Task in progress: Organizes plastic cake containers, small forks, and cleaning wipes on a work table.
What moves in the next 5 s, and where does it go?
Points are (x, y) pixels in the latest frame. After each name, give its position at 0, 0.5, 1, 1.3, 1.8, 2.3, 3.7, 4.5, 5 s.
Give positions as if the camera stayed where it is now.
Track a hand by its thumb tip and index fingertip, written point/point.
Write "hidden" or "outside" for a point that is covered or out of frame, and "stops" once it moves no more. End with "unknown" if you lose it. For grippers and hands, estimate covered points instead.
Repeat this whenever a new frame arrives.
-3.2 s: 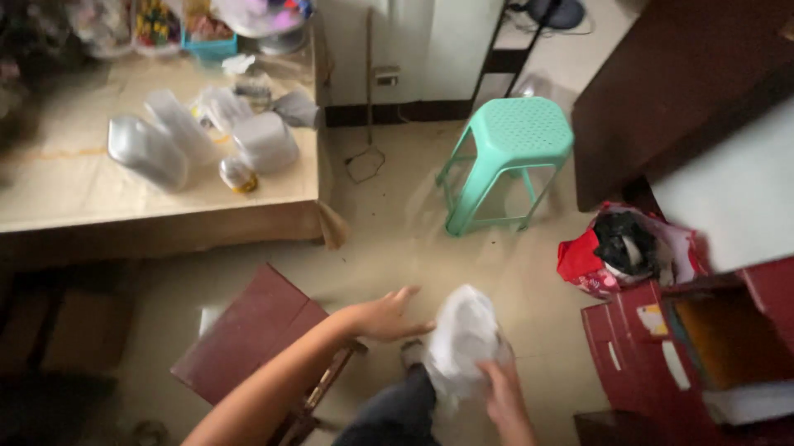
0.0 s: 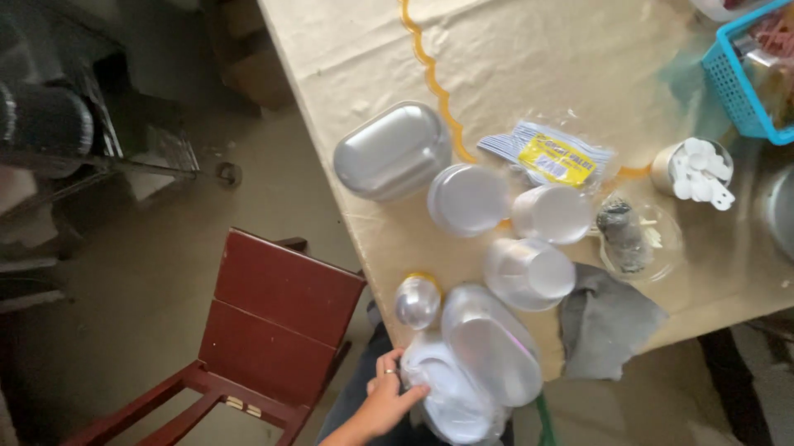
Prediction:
plastic-wrapped stack of white cake trays: (452, 391) (424, 385) (428, 401) (434, 387) (450, 415) (450, 415) (442, 443) (423, 436) (427, 432)
clear oval container lid: (494, 343) (494, 343) (494, 343) (494, 343) (489, 348) (512, 380) (594, 390) outside (432, 429)
left hand: (425, 393)/(400, 351) (418, 388)/(394, 350) (413, 390)/(399, 355) (420, 369)/(392, 342) (384, 413)/(370, 376) outside/(381, 434) outside outside (403, 445)/(394, 431)

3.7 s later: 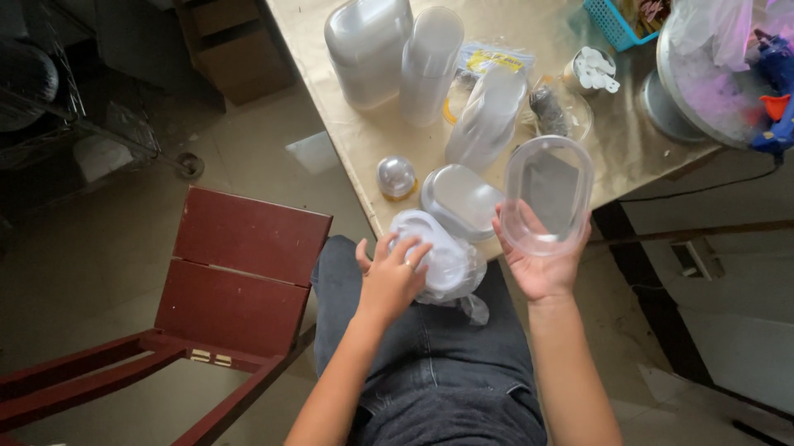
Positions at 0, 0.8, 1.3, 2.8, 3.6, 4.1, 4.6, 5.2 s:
plastic-wrapped stack of white cake trays: (434, 254) (418, 253) (421, 251) (421, 248) (421, 251) (419, 252) (427, 266) (427, 266)
clear oval container lid: (547, 196) (461, 238) (425, 246) (508, 247) (428, 245) (424, 247) (474, 197) (472, 210)
left hand: (422, 270)/(425, 246) (403, 278)/(398, 265) (399, 274)/(391, 261) (387, 229)/(381, 213) (391, 252)/(384, 229) (386, 258)/(380, 239) (392, 324)/(377, 296) (400, 363)/(386, 343)
right hand: (592, 212)/(519, 202) (459, 274)/(515, 224) (415, 279)/(458, 234) (556, 263)/(492, 239) (429, 277)/(469, 228) (418, 276)/(462, 233) (473, 233)/(513, 185) (483, 294)/(514, 264)

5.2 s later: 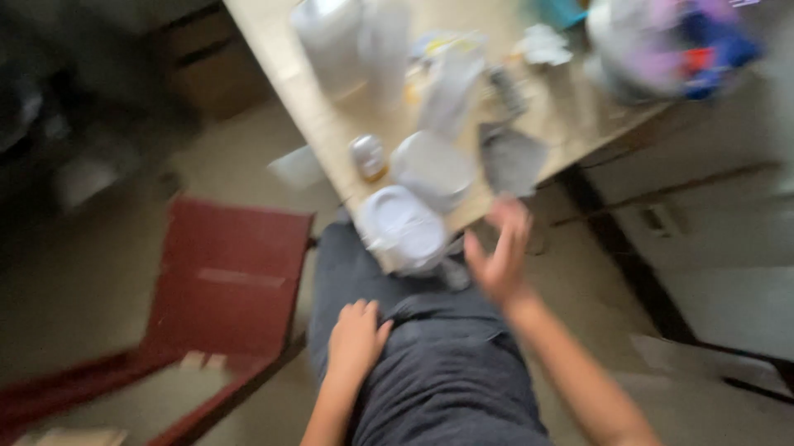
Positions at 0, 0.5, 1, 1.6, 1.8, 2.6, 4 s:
gray cleaning cloth: (512, 157) (512, 157) (512, 157) (512, 157) (512, 157) (512, 157) (498, 172)
left hand: (391, 326)/(376, 310) (390, 331)/(382, 327) (387, 358)/(374, 355) (388, 268)/(385, 244) (420, 273)/(420, 251) (407, 223)/(383, 190) (428, 247)/(344, 200)
right hand: (459, 245)/(483, 212) (449, 331)/(463, 303) (471, 346)/(482, 341) (435, 271)/(428, 235) (426, 269)/(429, 222) (409, 266)/(428, 212) (428, 228)/(477, 182)

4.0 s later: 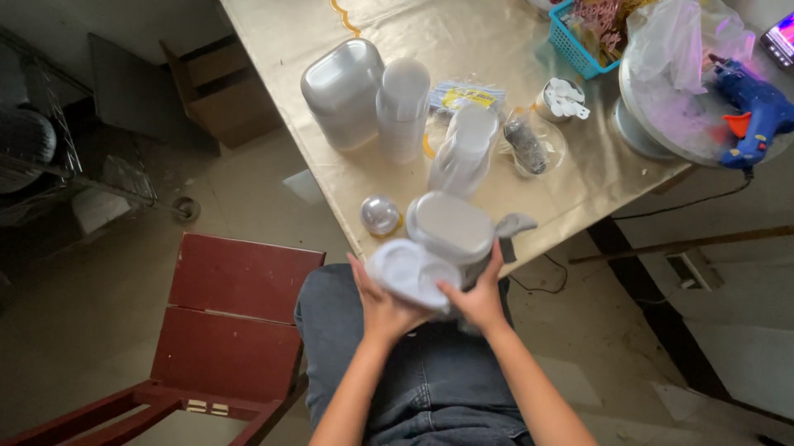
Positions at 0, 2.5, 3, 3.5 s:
plastic-wrapped stack of white cake trays: (414, 276) (389, 154) stops
clear oval container lid: (452, 222) hidden (418, 100) (418, 100)
stack of clear oval container lids: (449, 230) hidden (419, 111) (419, 111)

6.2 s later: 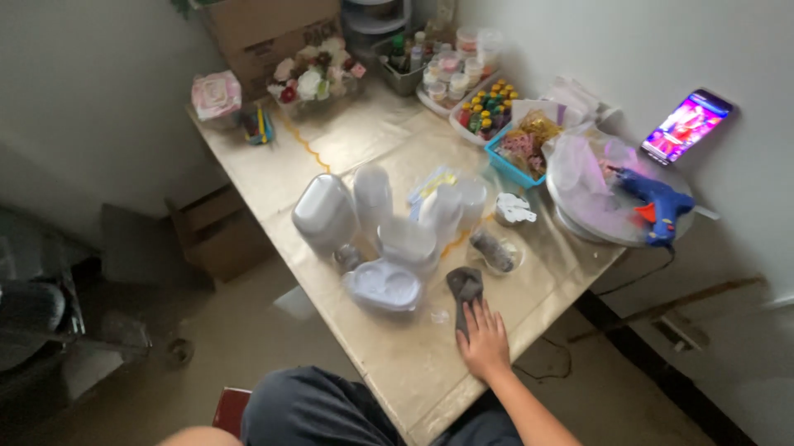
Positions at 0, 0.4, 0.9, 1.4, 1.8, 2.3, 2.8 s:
gray cleaning cloth: (465, 295) (467, 303) (459, 312) (474, 335) (550, 376) (485, 330) (485, 330)
clear bag of small forks: (494, 250) (494, 250) (494, 250) (483, 283) (452, 366) (454, 372) (452, 364)
right hand: (458, 330)/(468, 300) (461, 341)/(470, 312) (468, 349)/(466, 329) (479, 346)/(484, 333) (556, 376)/(566, 361) (455, 389)/(463, 362) (468, 386)/(467, 355)

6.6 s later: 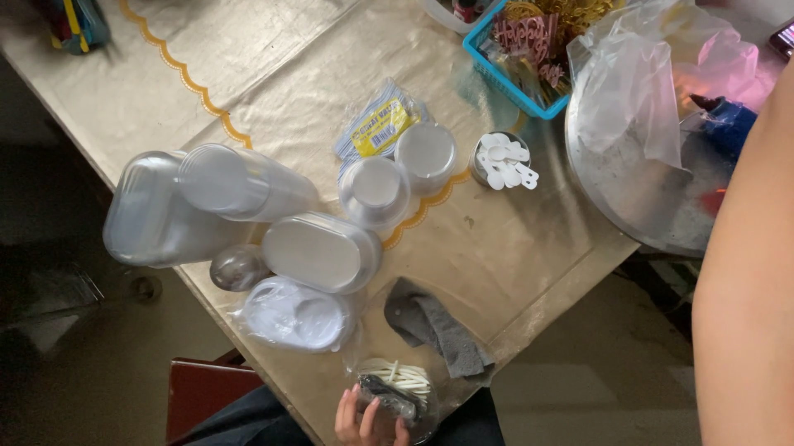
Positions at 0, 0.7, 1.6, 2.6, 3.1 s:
clear bag of small forks: (391, 394) (394, 394) (394, 409) outside outside
left hand: (398, 412)/(372, 399) (402, 412)/(376, 399) (376, 426)/(370, 411) outside outside

